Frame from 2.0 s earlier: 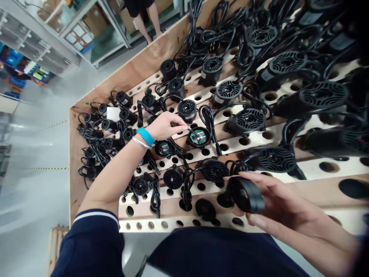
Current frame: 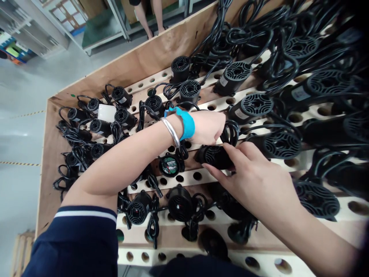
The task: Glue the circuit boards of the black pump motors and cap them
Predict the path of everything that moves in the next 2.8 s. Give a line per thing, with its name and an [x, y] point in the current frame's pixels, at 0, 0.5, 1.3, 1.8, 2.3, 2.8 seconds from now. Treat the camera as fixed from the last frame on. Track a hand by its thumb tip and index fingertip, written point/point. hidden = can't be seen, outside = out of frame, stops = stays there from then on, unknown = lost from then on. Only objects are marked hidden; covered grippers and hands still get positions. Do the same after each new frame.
left hand: [210, 141]/[203, 146] [212, 142]/[205, 147] [213, 154]/[200, 165] [212, 155]/[202, 163] [223, 163]/[194, 163] [226, 161]/[192, 159]
right hand: [209, 161]/[225, 146] [208, 164]/[223, 156] [207, 165]/[224, 156] [217, 173]/[223, 156] [231, 173]/[221, 166] [233, 168]/[220, 146]

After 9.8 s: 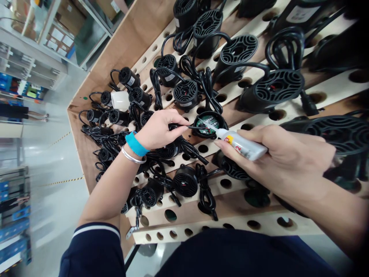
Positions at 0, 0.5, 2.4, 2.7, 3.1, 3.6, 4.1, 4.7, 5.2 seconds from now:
black round grille cap: hidden hidden [314, 209] [354, 237] hidden [294, 208] [248, 165] [229, 140] [209, 127]
left hand: [188, 128]/[190, 129] [187, 128]/[191, 129] [334, 229]/[311, 192] outside/[340, 218] unknown

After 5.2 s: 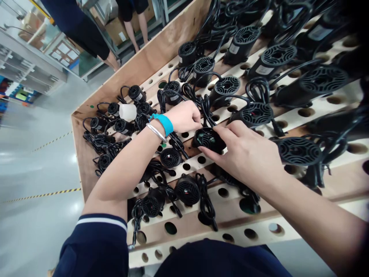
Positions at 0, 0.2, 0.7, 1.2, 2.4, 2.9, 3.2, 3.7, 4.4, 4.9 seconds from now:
black round grille cap: [211, 140] [209, 139] [212, 141] [207, 137] [206, 138] [205, 138] [206, 138] [205, 139] [201, 139] [210, 147]
left hand: [199, 126]/[198, 129] [199, 126]/[198, 129] [197, 126]/[198, 129] [198, 126]/[200, 129] [208, 137]/[197, 148] [208, 139]/[192, 146] [212, 138]/[192, 147] [215, 141]/[193, 149] [214, 149]/[196, 150] [278, 180]/[210, 144]
right hand: [201, 145]/[216, 134] [199, 143]/[212, 131] [205, 148]/[215, 130] [200, 143]/[211, 130] [203, 142]/[211, 136] [198, 145]/[209, 132] [204, 146]/[208, 133] [222, 147]/[211, 139] [224, 143]/[210, 142] [222, 151]/[212, 147]

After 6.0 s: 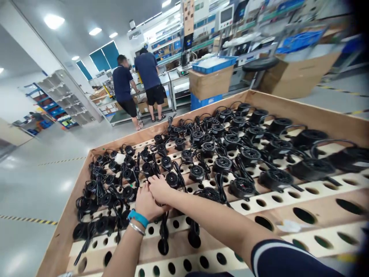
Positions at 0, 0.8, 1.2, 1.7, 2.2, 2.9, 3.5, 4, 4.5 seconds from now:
bundled black power cord: hidden hidden [173, 122] [160, 136] [166, 132] stops
left hand: [170, 205]/[156, 183] [174, 207]/[152, 184] stops

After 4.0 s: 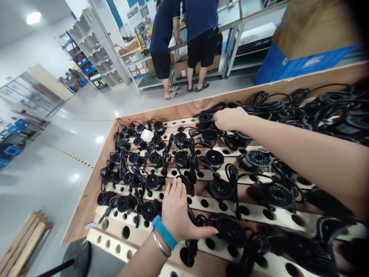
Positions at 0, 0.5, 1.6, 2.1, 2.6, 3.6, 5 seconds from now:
bundled black power cord: hidden hidden hidden [256, 104] [259, 101] [266, 96] [267, 100]
left hand: [219, 236]/[185, 184] [218, 235]/[185, 184] [214, 232]/[187, 184] [214, 231]/[186, 184] [214, 230]/[187, 183] stops

